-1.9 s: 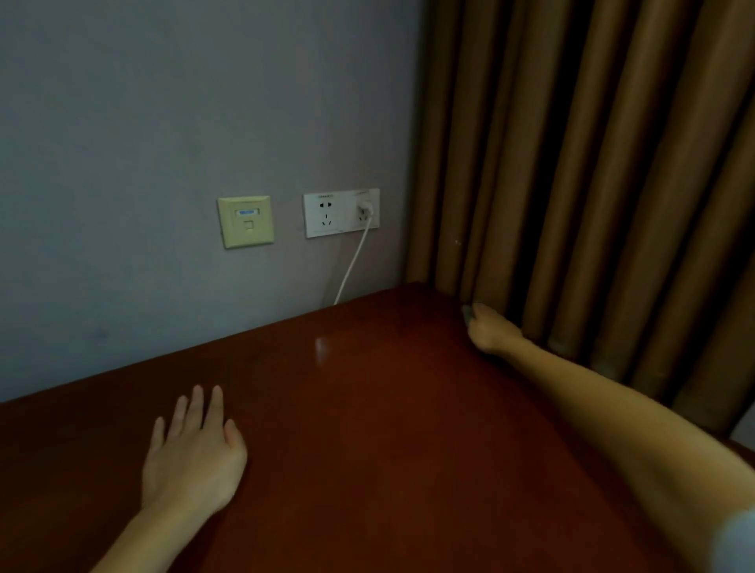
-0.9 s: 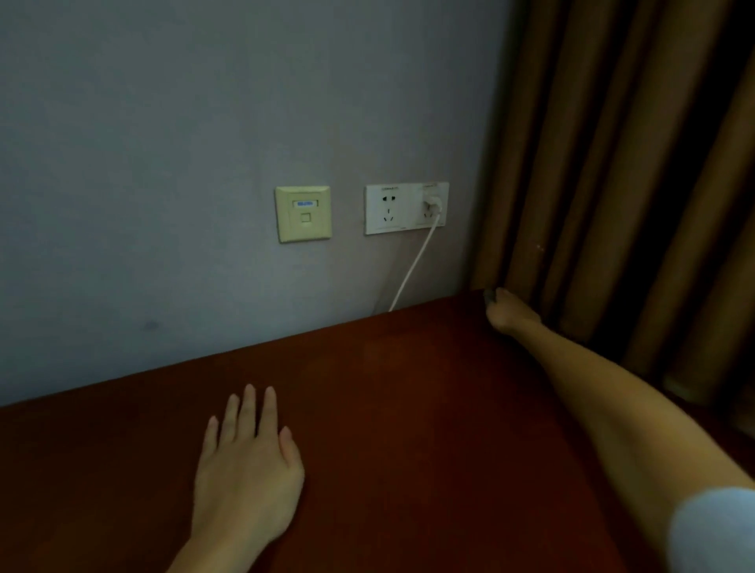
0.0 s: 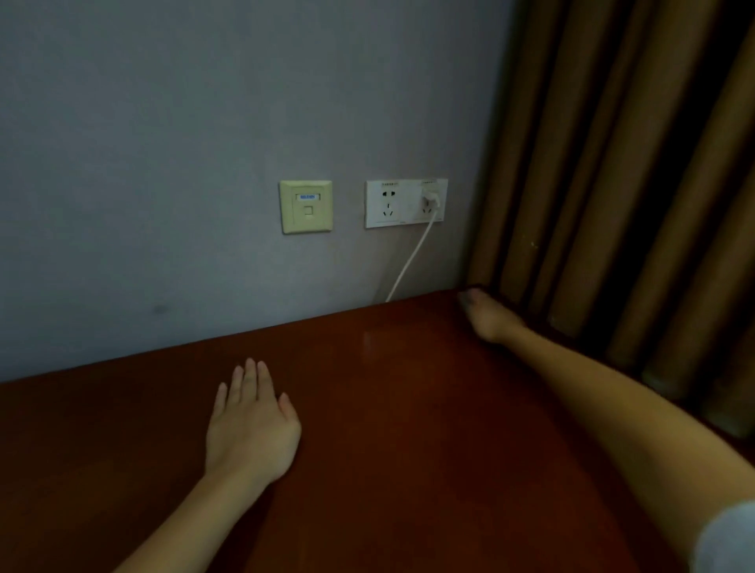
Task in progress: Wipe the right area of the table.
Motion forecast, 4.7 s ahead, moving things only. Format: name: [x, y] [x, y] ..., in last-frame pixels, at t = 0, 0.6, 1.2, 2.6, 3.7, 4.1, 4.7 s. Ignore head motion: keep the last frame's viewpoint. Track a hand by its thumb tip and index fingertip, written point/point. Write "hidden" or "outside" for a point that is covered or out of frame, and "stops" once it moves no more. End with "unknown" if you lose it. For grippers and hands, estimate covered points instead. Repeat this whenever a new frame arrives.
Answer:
folded gray cloth: [465, 299] [361, 336] [509, 315] [560, 347] [140, 371] [509, 360] [517, 382]
left hand: [282, 383]/[257, 350] [280, 385]/[254, 353] [280, 386]/[253, 355] [166, 422]/[145, 386] [151, 421]/[125, 384] [146, 428]/[129, 394] [136, 449]/[121, 410]
right hand: [462, 300]/[461, 309] [319, 321]/[332, 309] [513, 317]/[512, 315] [563, 351]/[560, 355] [151, 374]/[164, 345] [508, 362]/[518, 352] [521, 400]/[533, 377]

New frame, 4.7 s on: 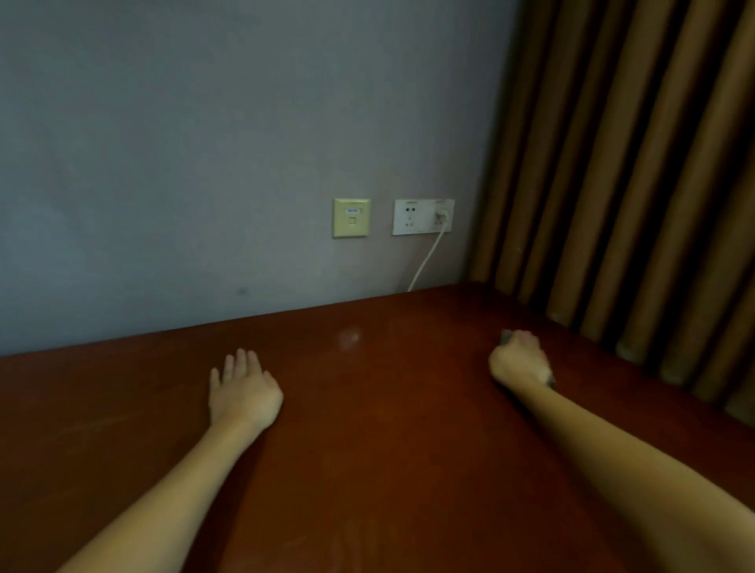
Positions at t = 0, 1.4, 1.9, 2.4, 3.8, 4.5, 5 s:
folded gray cloth: [507, 339] [622, 380] [233, 390] [621, 385] [582, 436] outside [526, 477]
left hand: [264, 365]/[246, 346] [255, 404]/[239, 378] [250, 431]/[234, 388] [250, 429]/[236, 397] outside/[183, 505] outside/[180, 505] outside/[177, 511]
right hand: [509, 349]/[518, 337] [625, 391]/[638, 381] [240, 400]/[243, 375] [625, 390]/[629, 382] [591, 456]/[589, 423] outside [533, 498]/[527, 442]

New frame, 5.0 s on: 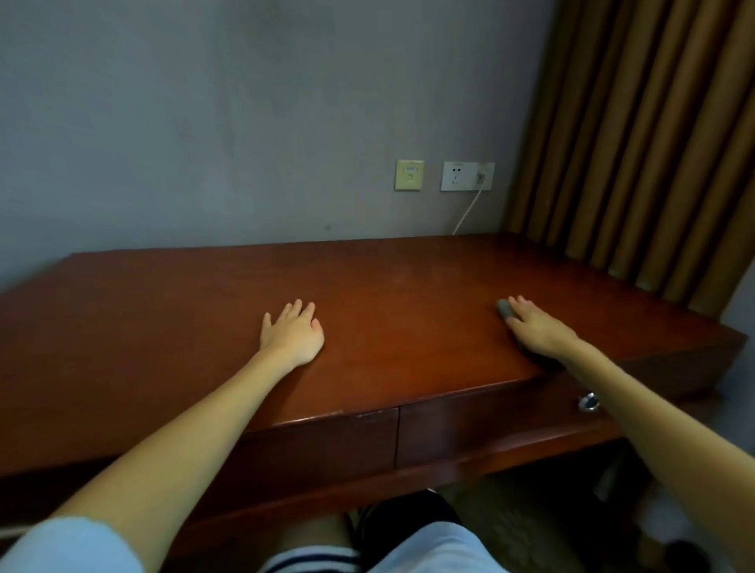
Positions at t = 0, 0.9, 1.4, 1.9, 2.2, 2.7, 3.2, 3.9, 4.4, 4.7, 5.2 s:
folded gray cloth: [505, 310] [315, 277] [304, 299] [154, 308] [262, 293] [268, 278] [282, 351] [184, 434] [209, 321] outside [194, 296]
left hand: [314, 317]/[309, 300] [172, 334]/[148, 316] [166, 334]/[148, 314] [161, 334]/[146, 314] [157, 334]/[144, 316] [157, 334]/[143, 316] [146, 340]/[139, 323] [146, 343]/[139, 325] [8, 388]/outside outside outside
right hand: [505, 315]/[510, 294] [313, 281]/[315, 267] [309, 302]/[294, 283] [166, 310]/[160, 292] [268, 295]/[258, 278] [269, 282]/[270, 264] [292, 358]/[272, 325] [187, 438]/[138, 408] [209, 322]/[208, 302] outside [194, 297]/[197, 283]

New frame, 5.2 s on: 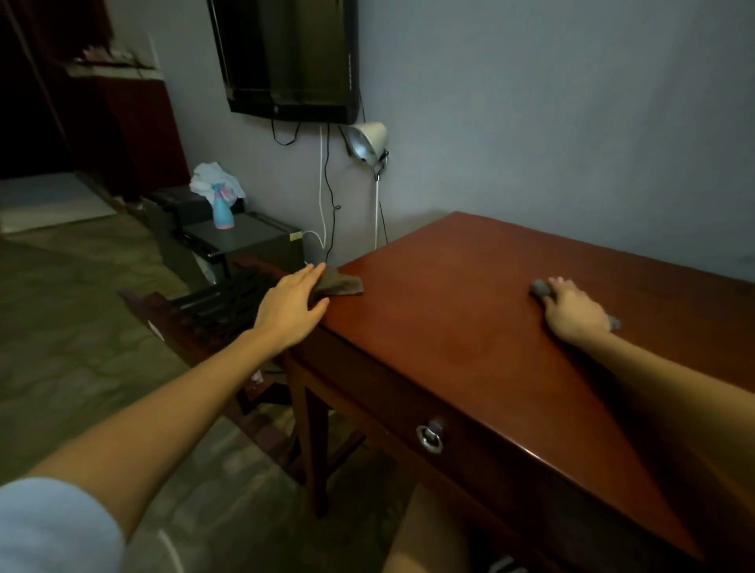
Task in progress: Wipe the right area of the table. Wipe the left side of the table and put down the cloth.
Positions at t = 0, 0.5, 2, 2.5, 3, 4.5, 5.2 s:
folded gray cloth: [545, 291] [355, 358] [556, 281] [382, 336] [381, 297] [496, 221] [435, 288]
left hand: [329, 295]/[321, 257] [308, 287]/[326, 268] [334, 293]/[340, 265] [335, 298]/[336, 268] [319, 296]/[323, 273] [424, 258]/[415, 235] [434, 294]/[433, 259]
right hand: [546, 293]/[552, 278] [346, 371]/[310, 358] [562, 284]/[561, 267] [379, 350]/[355, 318] [391, 303]/[370, 280] [487, 227]/[482, 211] [432, 304]/[429, 248]

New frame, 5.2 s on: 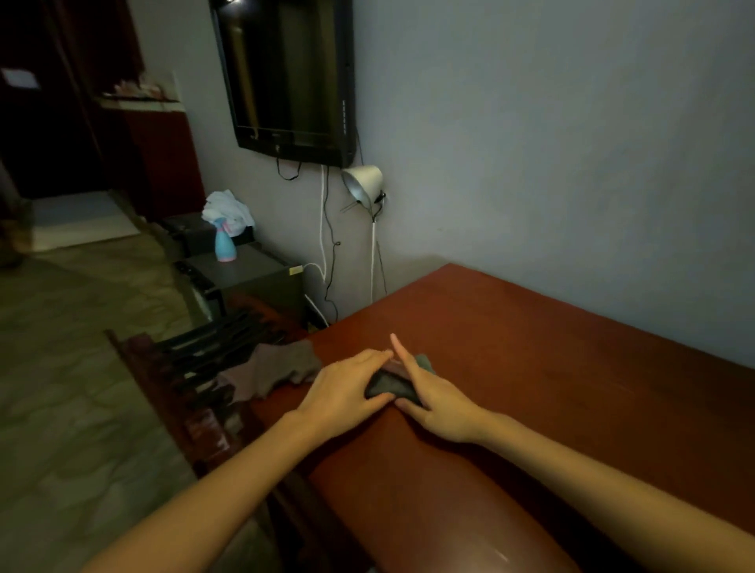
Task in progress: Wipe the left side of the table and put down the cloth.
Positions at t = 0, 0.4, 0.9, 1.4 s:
folded gray cloth: [398, 382] [313, 419] [312, 385] [299, 385]
left hand: [395, 390]/[399, 345] [303, 456]/[302, 422] [304, 390]/[292, 359] [294, 391]/[286, 361]
right hand: [393, 401]/[392, 335] [336, 430]/[302, 394] [327, 398]/[306, 368] [299, 371]/[293, 352]

